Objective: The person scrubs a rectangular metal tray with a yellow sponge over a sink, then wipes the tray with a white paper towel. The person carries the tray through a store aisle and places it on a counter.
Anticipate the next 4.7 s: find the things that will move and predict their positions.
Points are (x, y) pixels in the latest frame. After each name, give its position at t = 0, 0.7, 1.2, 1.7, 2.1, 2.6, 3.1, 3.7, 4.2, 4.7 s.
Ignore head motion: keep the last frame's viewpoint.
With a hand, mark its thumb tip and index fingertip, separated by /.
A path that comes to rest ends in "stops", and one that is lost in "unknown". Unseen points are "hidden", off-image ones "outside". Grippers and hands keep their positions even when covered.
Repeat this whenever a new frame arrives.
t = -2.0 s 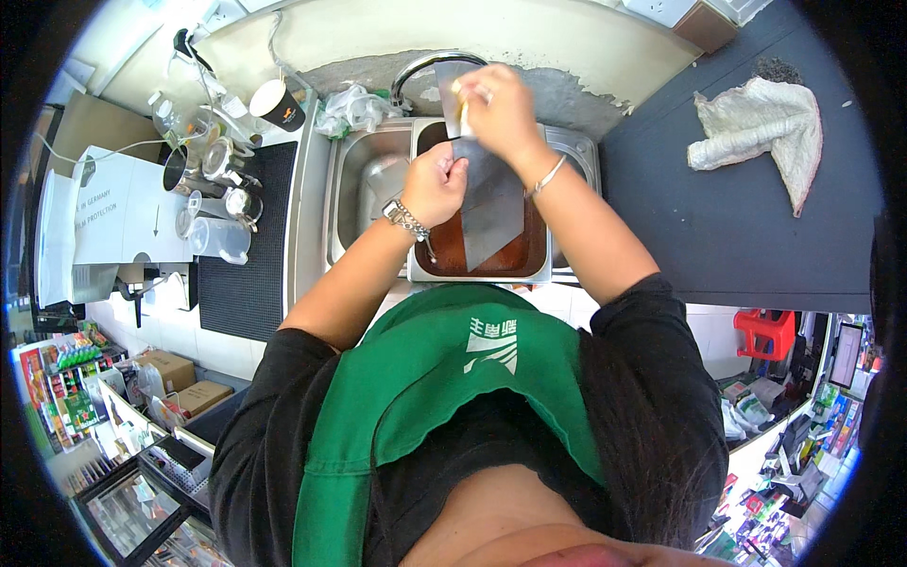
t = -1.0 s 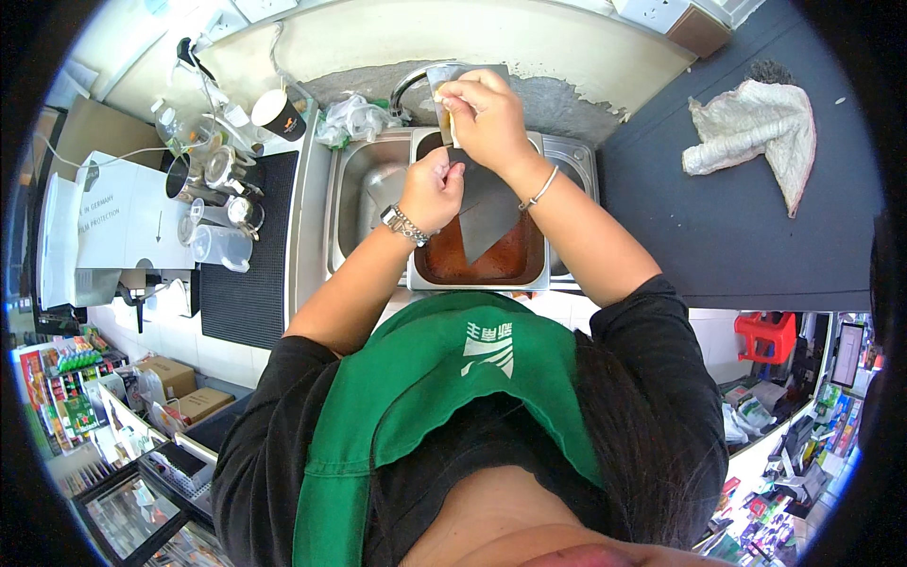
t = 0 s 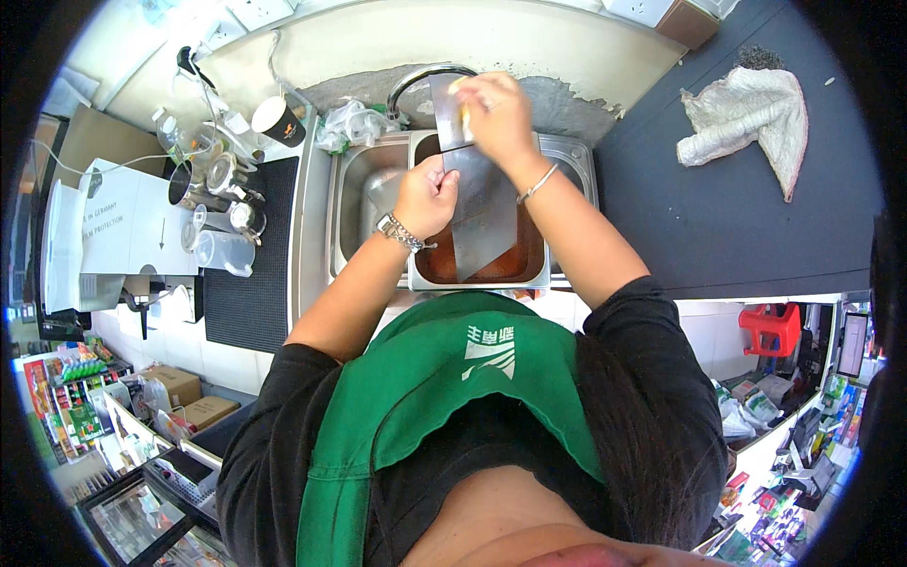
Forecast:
slotted flat metal plate: (478, 173) (475, 168) (477, 175) (464, 158) (456, 154) (454, 129) (466, 164) (448, 140) (460, 156) (455, 142)
yellow and white sponge: (463, 113) (491, 121) (456, 118) (491, 115) (491, 146) (458, 131) (484, 143) (452, 180) (539, 151) (457, 212)
left hand: (453, 177)/(458, 172) (453, 176)/(460, 169) (457, 178)/(463, 176) (447, 166)/(455, 149) (432, 169)/(438, 160) (457, 172)/(457, 177) (451, 176)/(459, 171) (434, 165)/(440, 153) (435, 165)/(443, 153) (431, 158)/(435, 147)
right hand: (464, 96)/(461, 90) (496, 100)/(490, 95) (459, 98)/(457, 91) (493, 96)/(487, 89) (495, 134)/(490, 127) (459, 142)/(456, 134) (489, 124)/(484, 118) (463, 190)/(453, 182) (545, 157)/(539, 145) (473, 223)/(461, 219)

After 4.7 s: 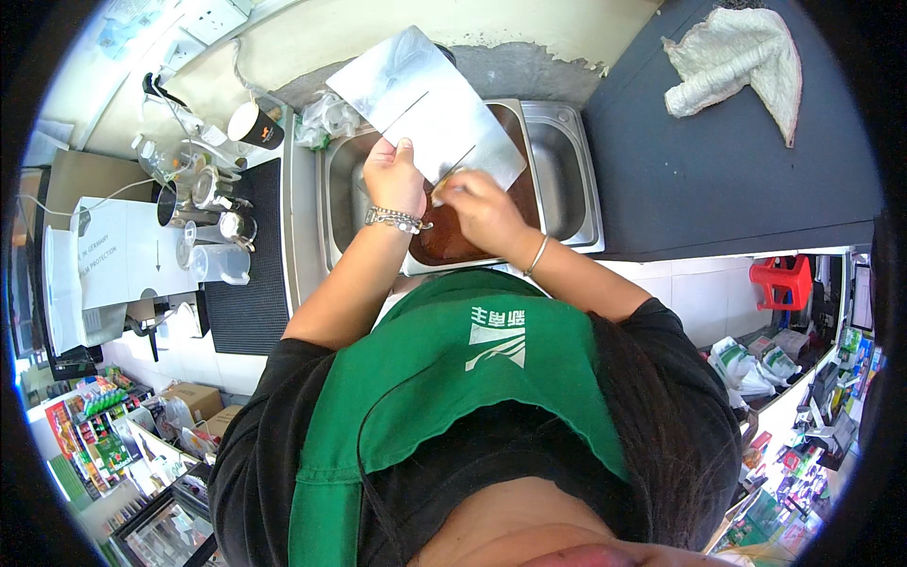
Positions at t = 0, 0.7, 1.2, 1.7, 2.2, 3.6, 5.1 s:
slotted flat metal plate: (429, 119) (419, 124) (427, 126) (413, 135) (403, 125) (427, 129) (405, 142)
yellow and white sponge: (439, 190) (464, 168) (462, 169) (484, 165) (497, 158) (436, 188) (469, 207)
left hand: (406, 138)/(410, 126) (397, 143)/(398, 129) (408, 146)/(407, 133) (393, 155)/(394, 140) (373, 142)/(373, 126) (397, 144)/(398, 131) (389, 157)/(390, 146)
right hand: (458, 200)/(445, 197) (479, 181)/(466, 175) (474, 184)/(470, 177) (493, 170)/(485, 164) (506, 169)/(498, 163) (459, 195)/(440, 191) (473, 187)/(463, 181)

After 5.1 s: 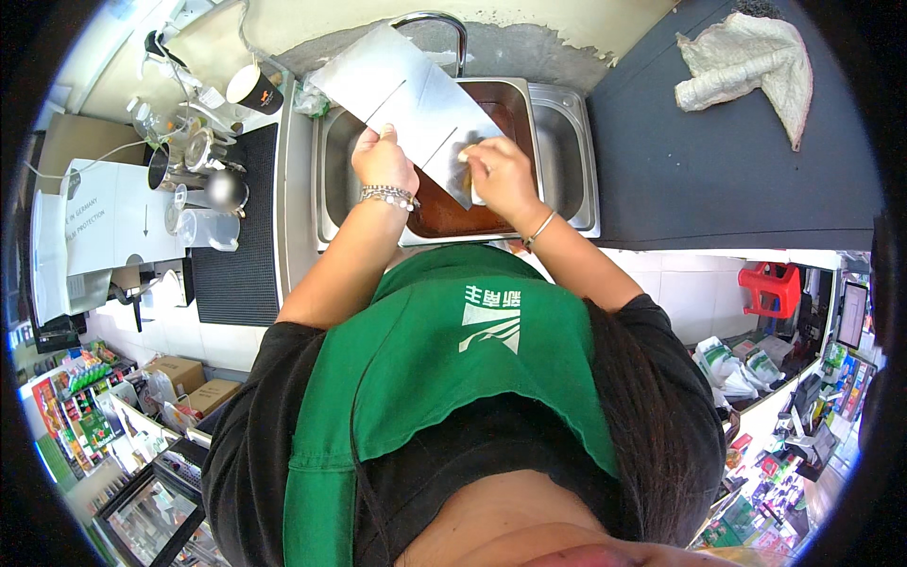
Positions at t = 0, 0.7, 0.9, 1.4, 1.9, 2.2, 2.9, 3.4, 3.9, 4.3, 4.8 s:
slotted flat metal plate: (410, 109) (414, 109) (403, 106) (404, 102) (409, 109) (413, 111) (421, 115) (438, 121) (447, 116) (452, 123) (468, 128)
yellow and white sponge: (471, 179) (447, 194) (478, 185) (473, 197) (487, 178) (503, 151) (467, 141) (473, 129) (445, 92) (418, 89) (431, 63)
left hand: (391, 123)/(394, 112) (386, 124)/(388, 115) (376, 121)/(377, 109) (375, 119)/(375, 105) (378, 127)/(379, 116) (384, 127)/(387, 116) (397, 129)/(400, 117) (414, 134)/(418, 124) (434, 134)/(439, 120) (439, 123)/(445, 119) (450, 122)/(455, 117)
right hand: (476, 158)/(466, 151) (454, 190)/(451, 183) (479, 170)/(479, 165) (476, 183)/(476, 178) (490, 169)/(491, 163) (507, 140)/(506, 133) (467, 140)/(461, 132) (478, 119)/(474, 113) (446, 98)/(443, 90) (426, 88)/(423, 79) (433, 38)/(431, 30)

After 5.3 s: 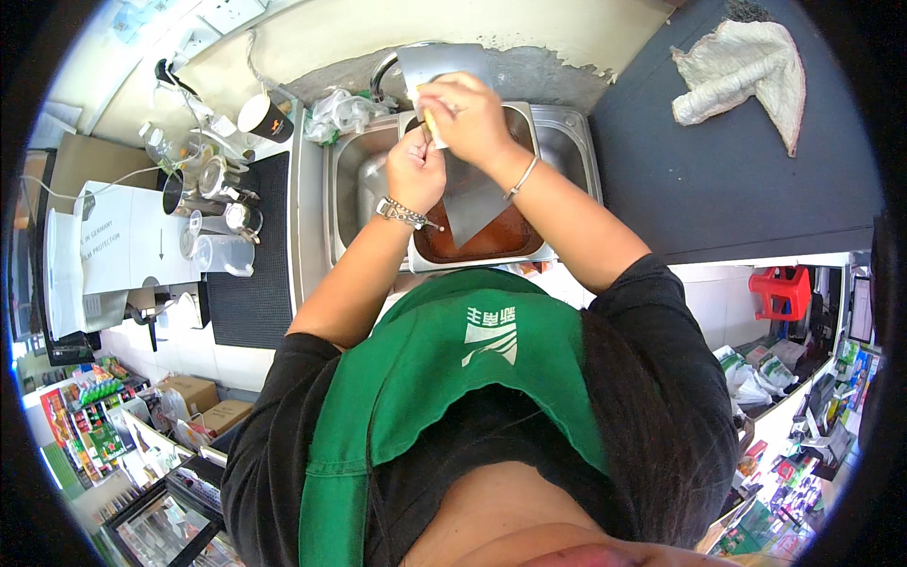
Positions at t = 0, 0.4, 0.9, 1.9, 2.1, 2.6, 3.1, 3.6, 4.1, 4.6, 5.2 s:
slotted flat metal plate: (462, 159) (467, 163) (443, 125) (449, 133) (438, 121) (422, 120) (418, 118) (422, 117) (416, 121) (410, 126) (306, 188)
yellow and white sponge: (431, 120) (438, 115) (462, 147) (445, 141) (444, 163) (462, 182) (468, 163) (448, 193) (469, 186) (519, 179) (594, 211)
left hand: (441, 138)/(446, 132) (445, 145)/(450, 138) (427, 139)/(432, 128) (437, 150)/(441, 132) (426, 142)/(428, 124) (395, 141)/(396, 123) (399, 140)/(397, 123) (397, 141)/(396, 128) (390, 141)/(389, 125) (374, 144)/(371, 127) (283, 201)/(281, 193)
right hand: (430, 100)/(423, 92) (447, 95)/(443, 89) (466, 127)/(462, 119) (446, 134)/(441, 126) (446, 158)/(441, 151) (472, 188)/(464, 180) (473, 169)/(464, 162) (464, 201)/(452, 198) (486, 190)/(472, 186) (523, 164)/(520, 157) (603, 206)/(598, 193)

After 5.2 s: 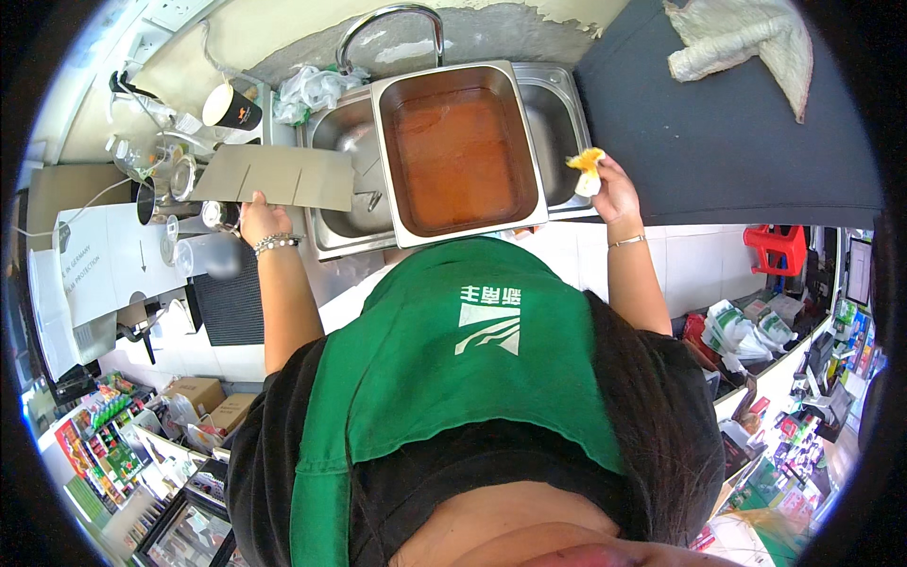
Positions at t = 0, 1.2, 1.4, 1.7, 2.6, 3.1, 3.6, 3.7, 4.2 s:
slotted flat metal plate: (278, 177) (370, 161) (367, 166) stops
yellow and white sponge: (587, 170) (614, 282) (599, 251) (587, 205) (581, 195) (581, 195) (580, 196) (582, 198) (523, 81)
left hand: (259, 191)/(256, 183) (370, 166)/(363, 174) (361, 172)/(357, 176) (339, 199)/(342, 196) (359, 209)/(361, 207) (368, 202)/(366, 199) (379, 188)/(380, 198) (382, 189)/(382, 196) (405, 206)/(386, 186)
right hand: (596, 165)/(590, 152) (624, 279)/(623, 268) (606, 251)/(606, 238) (591, 203)/(599, 193) (587, 204)/(585, 201) (589, 201)/(588, 203) (589, 200)/(590, 198) (588, 200)/(590, 198) (538, 85)/(530, 74)

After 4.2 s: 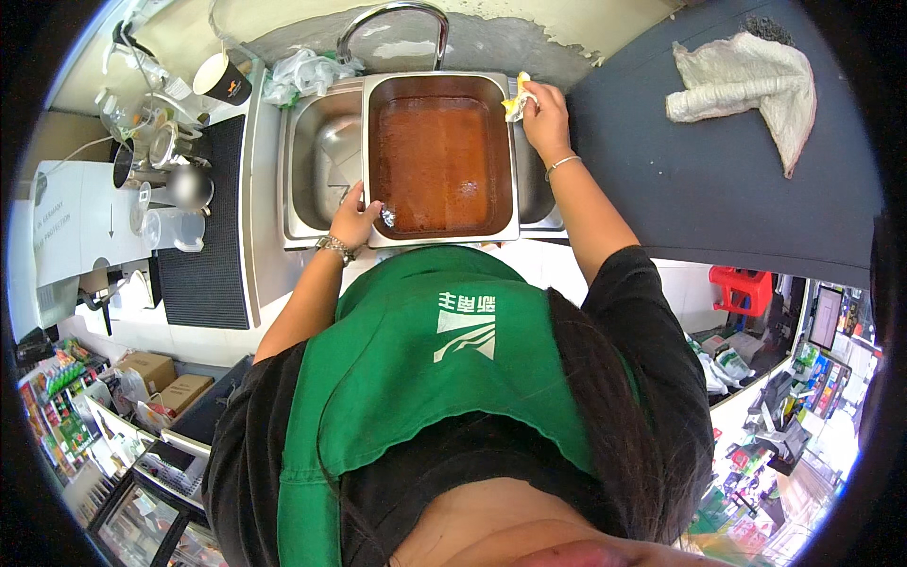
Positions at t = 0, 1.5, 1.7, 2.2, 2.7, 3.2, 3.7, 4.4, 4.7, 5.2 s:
yellow and white sponge: (517, 98) (510, 182) (529, 187) (551, 156) (517, 129) (505, 111) (509, 109) (573, 195) (554, 218) (555, 217)
right hand: (531, 104)/(525, 92) (518, 189)/(512, 185) (537, 180)/(529, 175) (561, 162)/(554, 152) (526, 123)/(513, 116) (516, 114)/(510, 111) (520, 109)/(509, 108) (577, 192)/(579, 187) (562, 229)/(557, 220) (563, 227)/(559, 223)

